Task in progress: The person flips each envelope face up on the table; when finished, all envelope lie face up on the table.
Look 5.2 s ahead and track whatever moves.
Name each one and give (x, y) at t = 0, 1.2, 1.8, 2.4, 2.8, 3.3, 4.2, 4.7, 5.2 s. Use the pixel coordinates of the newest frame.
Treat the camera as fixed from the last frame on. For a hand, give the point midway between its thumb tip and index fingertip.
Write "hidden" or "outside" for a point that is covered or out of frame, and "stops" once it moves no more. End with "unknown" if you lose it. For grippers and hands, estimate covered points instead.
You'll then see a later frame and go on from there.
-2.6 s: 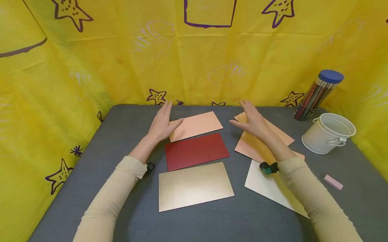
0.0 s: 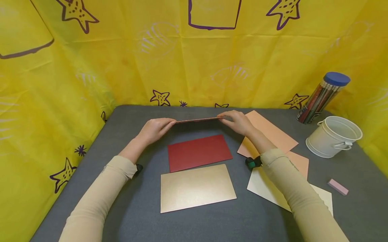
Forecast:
pink envelope: (198, 120) (195, 117) (190, 115) stops
left hand: (172, 124) (167, 123) (161, 118) (161, 117) (163, 118) (163, 120) (179, 153) (178, 159) (178, 159)
right hand: (217, 119) (216, 124) (211, 120) (209, 120) (209, 121) (211, 119) (220, 146) (220, 151) (220, 150)

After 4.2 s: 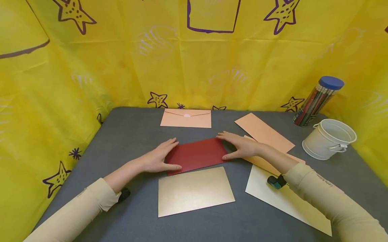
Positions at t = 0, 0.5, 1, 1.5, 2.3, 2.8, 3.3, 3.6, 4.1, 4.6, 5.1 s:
red envelope: (196, 155) (197, 155) (197, 155) (197, 155) (197, 146) (193, 137) (191, 134) (187, 134) (183, 139) stops
left hand: (177, 155) (176, 162) (176, 162) (177, 164) (171, 155) (165, 139) (164, 139) (158, 135) (153, 137) stops
right hand: (218, 148) (218, 153) (218, 153) (220, 155) (221, 146) (219, 133) (214, 136) (213, 140) (208, 144) stops

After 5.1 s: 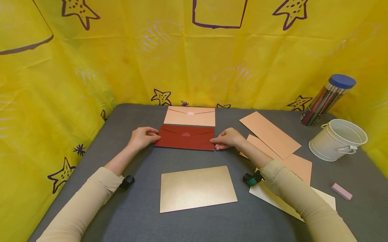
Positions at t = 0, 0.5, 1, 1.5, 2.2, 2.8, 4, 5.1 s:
gold envelope: (198, 188) (198, 188) (198, 188) (198, 188) (198, 187) (198, 187) (198, 177) (181, 165)
left hand: (155, 135) (155, 135) (155, 136) (166, 148) (174, 190) (172, 195) (166, 186) (151, 148)
right hand: (211, 144) (212, 144) (212, 143) (216, 147) (224, 184) (225, 187) (228, 178) (213, 160)

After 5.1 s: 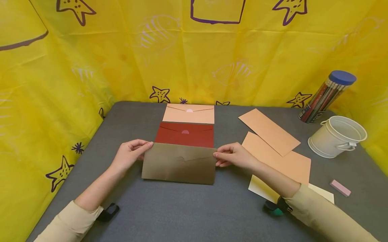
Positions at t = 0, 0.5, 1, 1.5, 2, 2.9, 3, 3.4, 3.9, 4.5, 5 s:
gold envelope: (180, 163) (177, 168) (179, 167) (180, 167) (180, 167) (180, 167) (180, 167) (187, 169) stops
pink envelope: (269, 130) (269, 130) (269, 130) (269, 130) (269, 130) (269, 130) (269, 130) (269, 130) (269, 130) (264, 130) (260, 136)
left hand: (149, 146) (146, 154) (149, 155) (149, 155) (148, 155) (148, 154) (149, 153) (171, 146) (222, 138) (234, 134) (233, 134)
right hand: (212, 158) (208, 163) (210, 163) (211, 163) (211, 162) (213, 162) (215, 161) (236, 149) (267, 139) (272, 144) (270, 149)

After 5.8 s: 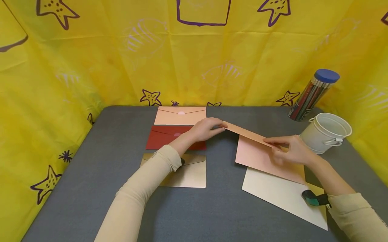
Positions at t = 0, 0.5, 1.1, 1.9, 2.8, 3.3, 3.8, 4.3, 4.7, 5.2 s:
pink envelope: (250, 136) (248, 130) (249, 125) (239, 116) (235, 116) stops
left hand: (224, 129) (224, 121) (219, 125) (212, 119) (212, 120) (213, 120) (214, 121) (214, 121) (215, 121) (233, 149)
right hand: (268, 147) (271, 133) (269, 134) (262, 120) (258, 118) (257, 119) (257, 119) (258, 121) (259, 122) (266, 139)

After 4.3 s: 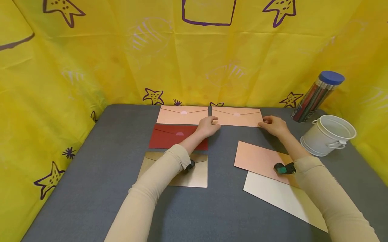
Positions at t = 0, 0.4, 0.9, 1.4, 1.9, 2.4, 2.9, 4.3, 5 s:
pink envelope: (269, 161) (269, 161) (269, 161) (269, 162) (269, 162) (269, 162) (270, 160) (256, 141) (247, 137)
left hand: (217, 121) (218, 121) (236, 150) (240, 161) (240, 162) (240, 164) (241, 161) (224, 137) (217, 139)
right hand: (261, 121) (262, 123) (268, 140) (278, 165) (281, 170) (281, 170) (282, 170) (282, 149) (273, 145)

